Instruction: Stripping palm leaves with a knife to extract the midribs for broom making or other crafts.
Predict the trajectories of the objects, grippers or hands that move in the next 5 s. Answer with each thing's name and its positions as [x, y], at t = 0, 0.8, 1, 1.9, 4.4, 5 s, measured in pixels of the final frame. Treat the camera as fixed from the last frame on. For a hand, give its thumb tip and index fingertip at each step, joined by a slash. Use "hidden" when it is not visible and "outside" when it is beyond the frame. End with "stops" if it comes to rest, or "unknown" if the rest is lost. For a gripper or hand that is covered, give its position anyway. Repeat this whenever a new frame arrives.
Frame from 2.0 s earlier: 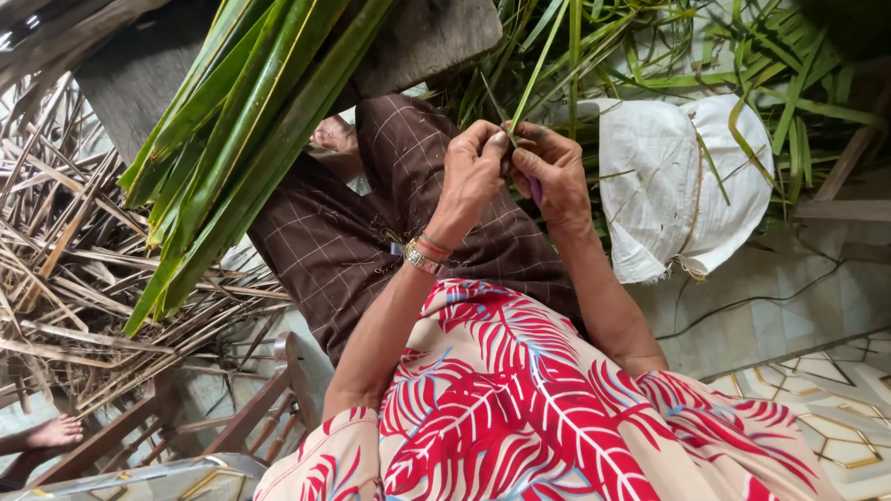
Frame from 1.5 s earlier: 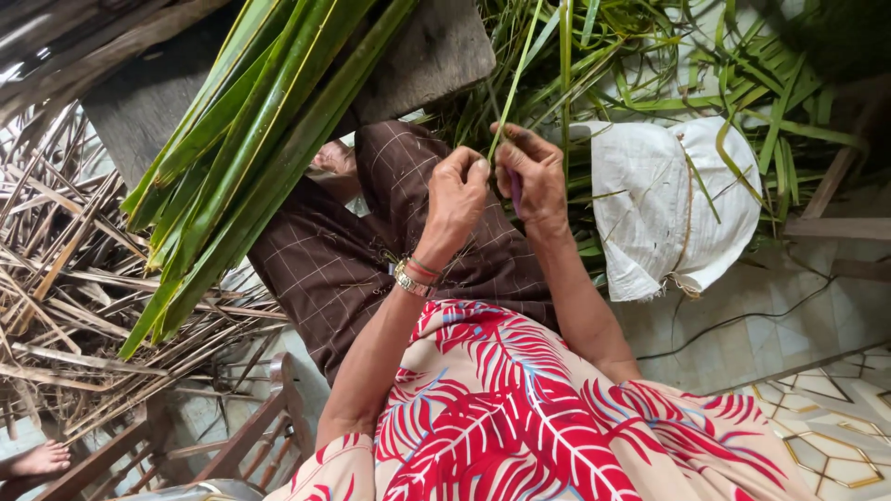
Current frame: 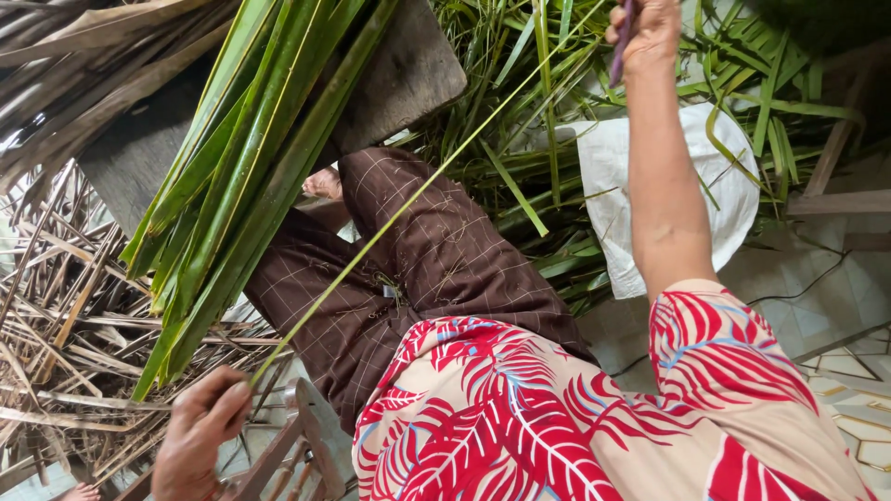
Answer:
purple-handled knife: [626, 19] [453, 188] [452, 185] [469, 165] hidden hidden
thin palm midrib: [434, 178] [496, 94] [488, 95] [465, 97] [286, 322] [320, 313]
left hand: [248, 390]/[254, 390] [439, 192]/[444, 191] [439, 192]/[441, 192] [437, 197]/[430, 203] [341, 294]/[332, 295] [376, 265]/[372, 266]
right hand: outside [457, 205]/[450, 175] [455, 199]/[449, 169] [463, 146]/[452, 127] unknown

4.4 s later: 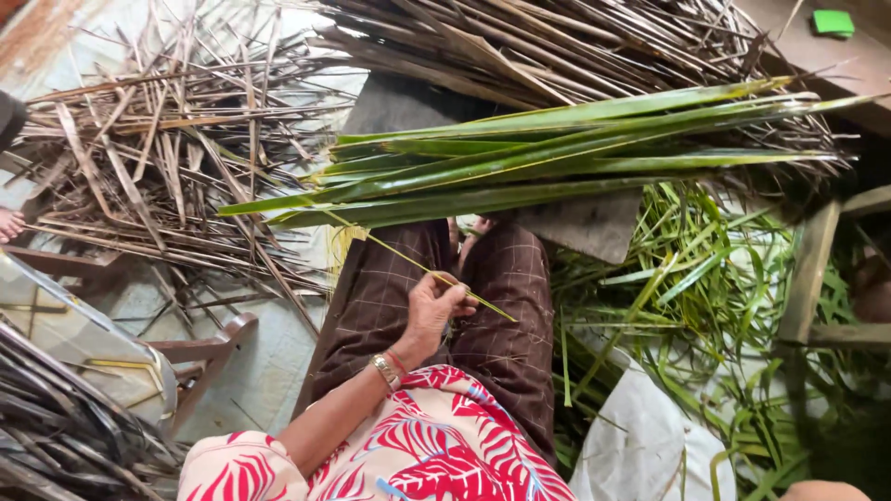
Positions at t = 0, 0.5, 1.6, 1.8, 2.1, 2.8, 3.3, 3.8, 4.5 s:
purple-handled knife: hidden hidden [568, 312] [571, 312] [568, 310] [627, 307] [667, 329] [598, 318] [584, 323]
thin palm midrib: [411, 262] [420, 281] [453, 296] [434, 327] [437, 329] [435, 323] [437, 336] [463, 341] [455, 339]
left hand: [462, 287]/[453, 281] [489, 296]/[484, 294] [521, 298]/[531, 297] [541, 307]/[548, 307] [552, 311]/[558, 311] [557, 315]/[553, 318] [541, 304]/[539, 302] [577, 321]/[578, 321] [567, 320]/[569, 326]

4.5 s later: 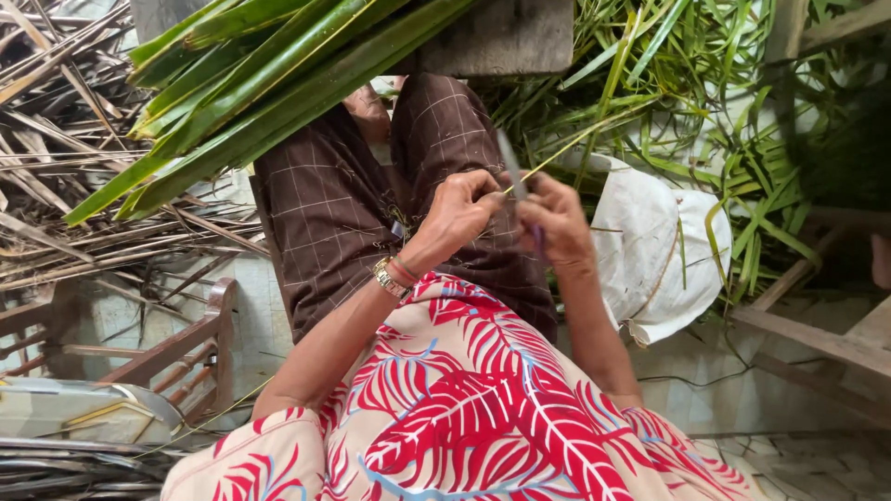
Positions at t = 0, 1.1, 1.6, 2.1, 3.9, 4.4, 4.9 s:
purple-handled knife: [519, 192] [634, 170] [648, 218] [643, 204] hidden hidden hidden
thin palm midrib: [390, 271] [247, 181] hidden hidden [196, 249] [131, 206] hidden
left hand: [496, 201]/[501, 206] [234, 221]/[226, 226] outside unknown
right hand: [524, 203]/[523, 174] [635, 158]/[633, 156] [649, 193]/[647, 188] [645, 181]/[639, 176] unknown

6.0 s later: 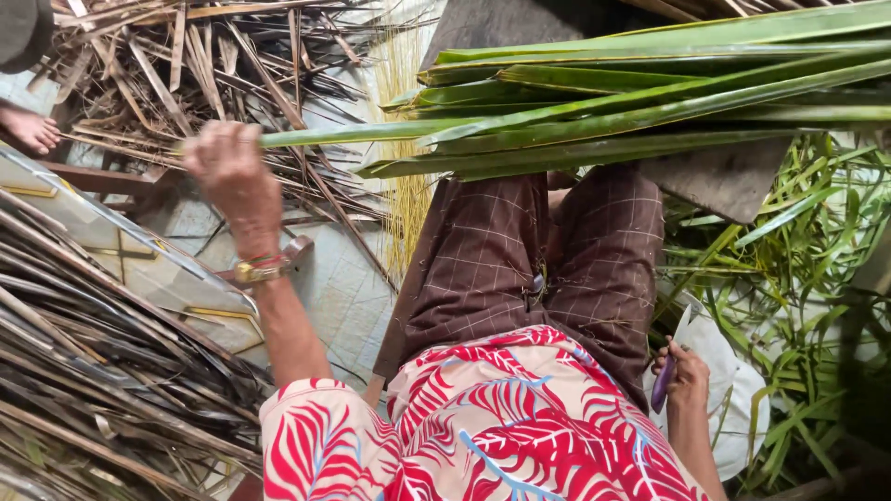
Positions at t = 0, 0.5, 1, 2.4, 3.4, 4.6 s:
purple-handled knife: [672, 354] [685, 317] [711, 282] [698, 304] [733, 288] outside
green palm leaflet with midrib: [536, 118] [480, 50] outside [815, 262] [775, 243] [749, 192]
right hand: [676, 338]/[673, 337] [685, 301]/[689, 306] [706, 276]/[710, 270] [695, 312]/[709, 283] [757, 269]/[761, 253] outside

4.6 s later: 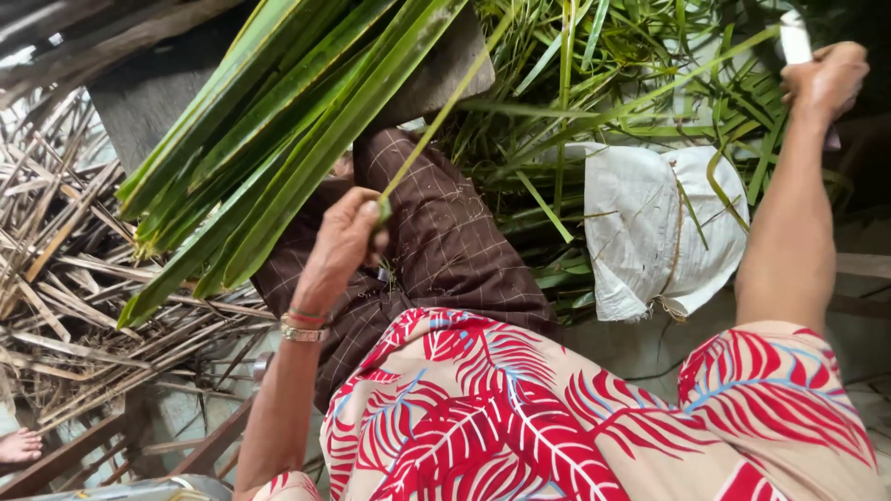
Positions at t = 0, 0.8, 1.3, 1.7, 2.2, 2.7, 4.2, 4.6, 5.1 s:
purple-handled knife: [807, 77] [516, 177] [574, 141] [628, 86] [742, 44] [459, 209] [492, 172] [477, 175] [504, 173]
green palm leaflet with midrib: [480, 58] [600, 76] [580, 104] [541, 131] [452, 122] [522, 97] [455, 190] [458, 178] [441, 216]
left hand: [379, 206]/[389, 214] [492, 186]/[506, 191] [479, 248]/[471, 241] [390, 252]/[397, 254] [317, 271]/[323, 278] [439, 212]/[445, 228] [369, 306]/[372, 320] [383, 296]/[388, 288] [386, 279]/[388, 279]
right hand: [806, 66]/[819, 56] [517, 184]/[514, 164] [571, 121]/[568, 109] [633, 57]/[627, 53] [749, 15]/[748, 25] [468, 216]/[466, 192] [492, 161]/[477, 151] [475, 173]/[464, 160] [502, 160]/[489, 144]

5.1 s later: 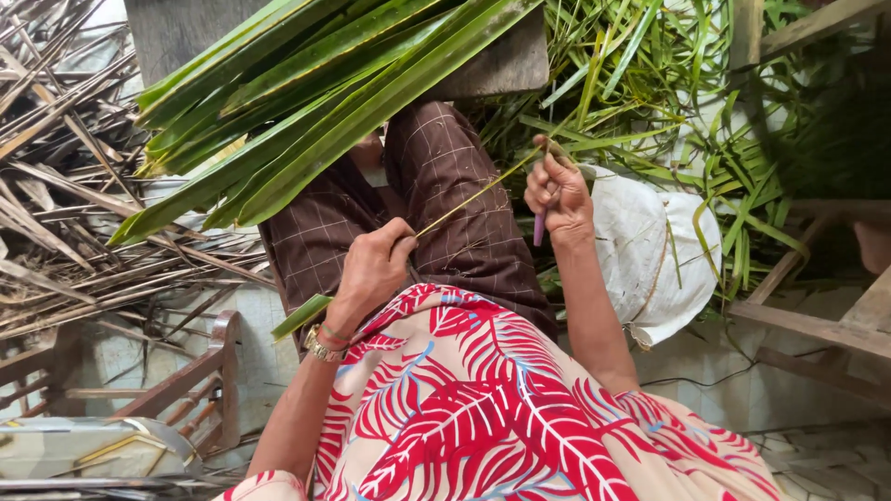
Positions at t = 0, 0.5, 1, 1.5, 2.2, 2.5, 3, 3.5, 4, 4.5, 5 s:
purple-handled knife: [546, 167] [501, 188] [496, 188] [553, 157] [597, 149] [506, 190] [487, 173] [495, 174] [502, 183] [530, 187] [546, 158]
green palm leaflet with midrib: [480, 192] [455, 207] [432, 223] [397, 219] [42, 138] [54, 177] [347, 217] [359, 282] [353, 311] [385, 283] [378, 290]
left hand: [416, 240]/[417, 241] [424, 224]/[427, 232] [403, 238]/[414, 243] [325, 250]/[338, 259] [79, 205]/[85, 212] [182, 166]/[187, 164] [402, 221]/[400, 213] [463, 202]/[465, 198] [469, 203]/[472, 205] [469, 190]/[476, 192] [476, 204]/[483, 208]
right hand: [548, 154]/[538, 136] [499, 181]/[489, 167] [497, 175]/[486, 162] [557, 140]/[545, 131] [603, 132]/[596, 123] [505, 198]/[502, 168] [489, 167]/[475, 138] [495, 186]/[486, 155] [500, 185]/[499, 165] [530, 179]/[530, 159] [547, 151]/[537, 141]

